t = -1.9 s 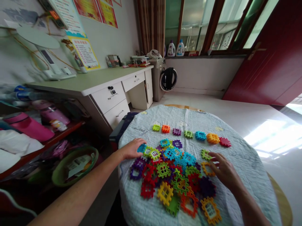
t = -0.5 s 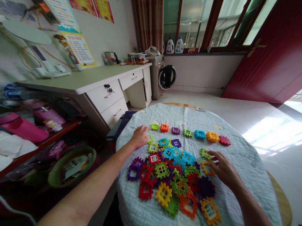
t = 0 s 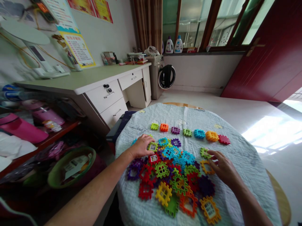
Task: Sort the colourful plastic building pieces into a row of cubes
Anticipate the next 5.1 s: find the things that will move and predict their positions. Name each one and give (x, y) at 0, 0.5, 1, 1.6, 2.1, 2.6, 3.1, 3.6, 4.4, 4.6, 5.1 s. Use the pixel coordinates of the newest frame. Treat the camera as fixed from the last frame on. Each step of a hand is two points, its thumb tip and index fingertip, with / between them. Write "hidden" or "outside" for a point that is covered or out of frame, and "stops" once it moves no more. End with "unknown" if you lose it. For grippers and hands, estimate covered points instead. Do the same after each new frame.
lime green piece with white window: (152, 147) (148, 139) (150, 139) (150, 138) (153, 125) stops
left hand: (153, 153)/(155, 143) (148, 145)/(151, 136) (149, 144)/(150, 136) (148, 143)/(149, 136) (150, 131)/(153, 124) (152, 129)/(157, 124) (152, 130)/(157, 124) (152, 130)/(158, 124) (142, 143)/(143, 137) (141, 146)/(143, 141) (139, 147)/(141, 140)

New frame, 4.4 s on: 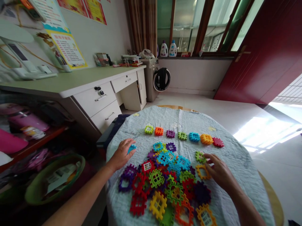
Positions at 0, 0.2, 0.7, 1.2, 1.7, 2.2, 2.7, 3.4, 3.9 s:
light blue square frame piece: (131, 148) (133, 151) (131, 150) (141, 149) (140, 149) (140, 149) (142, 149) (165, 154) hidden
light blue piece with round hole: (158, 147) (158, 147) (158, 147) (158, 147) (159, 146) (143, 136) (143, 147) (165, 151) (186, 169)
left hand: (135, 149)/(137, 142) (134, 152)/(136, 147) (132, 153)/(134, 146) (142, 146)/(143, 143) (161, 151)/(160, 142) (146, 141)/(145, 134) (145, 152)/(142, 144) (167, 158)/(170, 144) (185, 175)/(191, 162)
right hand: (205, 162)/(202, 157) (204, 163)/(201, 158) (203, 163)/(200, 158) (203, 164)/(200, 159) (203, 164)/(199, 159) (202, 165)/(199, 159) (202, 165)/(199, 159) (197, 158)/(196, 154) (184, 162)/(182, 156)

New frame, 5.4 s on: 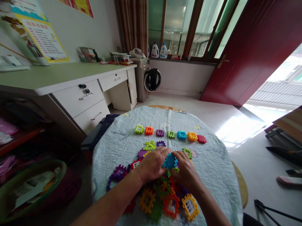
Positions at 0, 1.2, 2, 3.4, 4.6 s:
light blue square frame piece: (170, 163) (181, 134) (180, 133) hidden hidden
light blue piece with round hole: (170, 161) (181, 133) stops
left hand: (166, 167)/(172, 153) (128, 145)/(127, 141) stops
right hand: (174, 167)/(169, 155) (183, 139)/(181, 130) (182, 138)/(181, 131) (191, 157)/(189, 152) (185, 157)/(184, 148)

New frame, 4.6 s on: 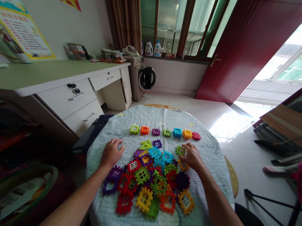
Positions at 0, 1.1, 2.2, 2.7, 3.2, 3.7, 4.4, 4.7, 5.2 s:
green lattice piece: (180, 151) (167, 132) stops
yellow square frame piece: (183, 164) (183, 164) (183, 159) (187, 154) (188, 132) stops
right hand: (181, 154)/(180, 146) (173, 136)/(172, 128) (184, 165)/(182, 155) (186, 157)/(185, 150) (190, 135)/(189, 129) (193, 136)/(191, 132) (186, 155)/(189, 160) (188, 156)/(184, 156) (166, 161)/(166, 153)

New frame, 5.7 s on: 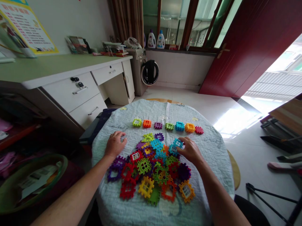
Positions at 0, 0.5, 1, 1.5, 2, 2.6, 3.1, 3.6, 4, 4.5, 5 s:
light blue piece with white window: (178, 144) (175, 150) (181, 144) (182, 146) (183, 145) (182, 143) (181, 144) (183, 124) (179, 124) stops
light blue frame piece: (173, 151) (170, 149) (181, 145) (181, 147) (182, 146) (181, 145) (180, 145) (182, 125) (178, 126) hidden hidden
right hand: (177, 147)/(177, 140) (172, 153)/(172, 147) (186, 141)/(183, 139) (186, 147)/(183, 142) (182, 148)/(182, 142) (180, 147)/(181, 139) (179, 147)/(180, 141) (182, 128)/(182, 121) (179, 127)/(178, 121) (188, 133)/(185, 131) (184, 147)/(181, 148)

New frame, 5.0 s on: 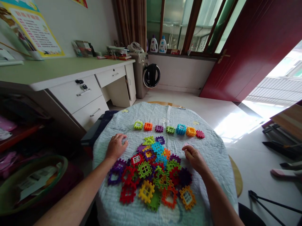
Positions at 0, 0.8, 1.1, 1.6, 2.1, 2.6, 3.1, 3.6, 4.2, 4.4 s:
purple square frame piece: (141, 149) (141, 149) (141, 149) (141, 149) (146, 149) (141, 145) (134, 141) (133, 141) (133, 141) hidden
purple lattice piece: (160, 140) (160, 140) (160, 140) (160, 140) (160, 140) (160, 140) (160, 140) (163, 139) (161, 134) (148, 135)
left hand: (126, 140)/(127, 138) (126, 140)/(126, 138) (126, 140)/(126, 138) (129, 141)/(130, 137) (147, 153)/(148, 151) (141, 147)/(142, 146) (131, 139)/(132, 138) (163, 142)/(161, 139) (160, 137)/(160, 137) (149, 137)/(151, 134)

